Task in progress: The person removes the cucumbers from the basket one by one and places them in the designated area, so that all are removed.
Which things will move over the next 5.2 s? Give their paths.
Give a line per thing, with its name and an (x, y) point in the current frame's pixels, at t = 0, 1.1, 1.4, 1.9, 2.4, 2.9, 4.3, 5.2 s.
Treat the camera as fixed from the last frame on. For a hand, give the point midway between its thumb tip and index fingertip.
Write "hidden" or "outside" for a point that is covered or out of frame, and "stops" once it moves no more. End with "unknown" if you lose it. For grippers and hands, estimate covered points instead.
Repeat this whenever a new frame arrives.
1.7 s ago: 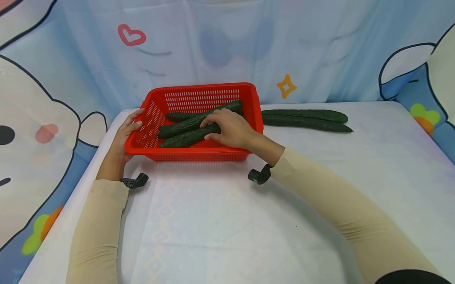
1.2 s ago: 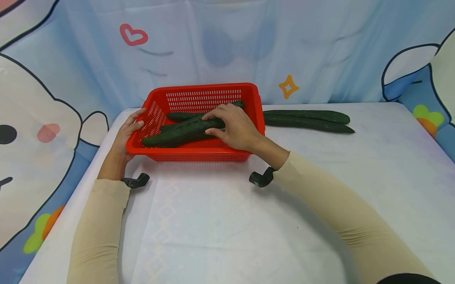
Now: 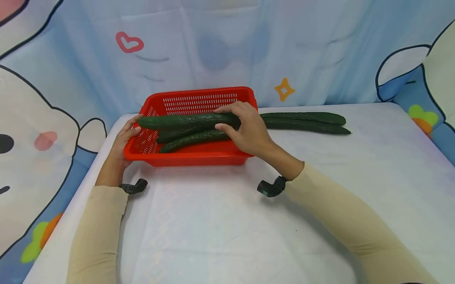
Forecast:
long dark green cucumber: (190, 121) (258, 122) (275, 117) (308, 111) (315, 112) (301, 125) (299, 131) (299, 132)
right hand: (229, 121) (296, 124) (312, 117) (345, 112) (350, 113) (332, 123) (328, 131) (328, 133)

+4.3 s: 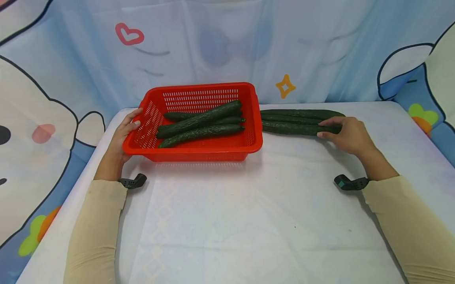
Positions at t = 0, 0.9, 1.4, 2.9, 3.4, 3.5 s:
long dark green cucumber: (299, 129) (300, 130) (300, 130) (323, 133) stops
right hand: (329, 129) (329, 131) (327, 126) (252, 111) (242, 111) (241, 112)

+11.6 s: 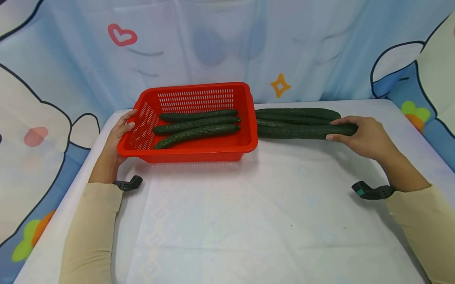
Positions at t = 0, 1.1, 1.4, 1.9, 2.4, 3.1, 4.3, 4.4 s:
right hand: (339, 130) (336, 137) (335, 138) (334, 139) (339, 138) (356, 126) (233, 152) (229, 146)

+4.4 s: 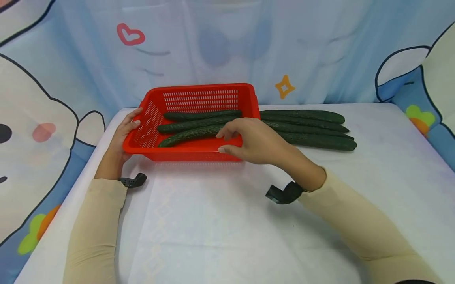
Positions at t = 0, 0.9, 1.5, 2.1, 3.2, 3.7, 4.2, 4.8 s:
curved dark green cucumber: (199, 132) (199, 132) (200, 132) (199, 133) (205, 144) (210, 145) (211, 146) (204, 145)
right hand: (233, 146) (225, 136) (227, 136) (227, 139) (228, 143) (230, 147) (229, 147) (225, 143)

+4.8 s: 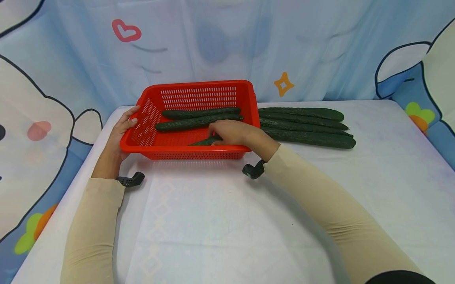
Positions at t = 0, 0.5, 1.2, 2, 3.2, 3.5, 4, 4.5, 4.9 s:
curved dark green cucumber: (203, 143) (199, 141) (195, 140) (183, 136) (218, 129) (238, 131) (271, 127) (298, 122) (324, 121)
right hand: (224, 141) (220, 139) (218, 134) (217, 129) (265, 129) (281, 132) (311, 130) (338, 124) (361, 122)

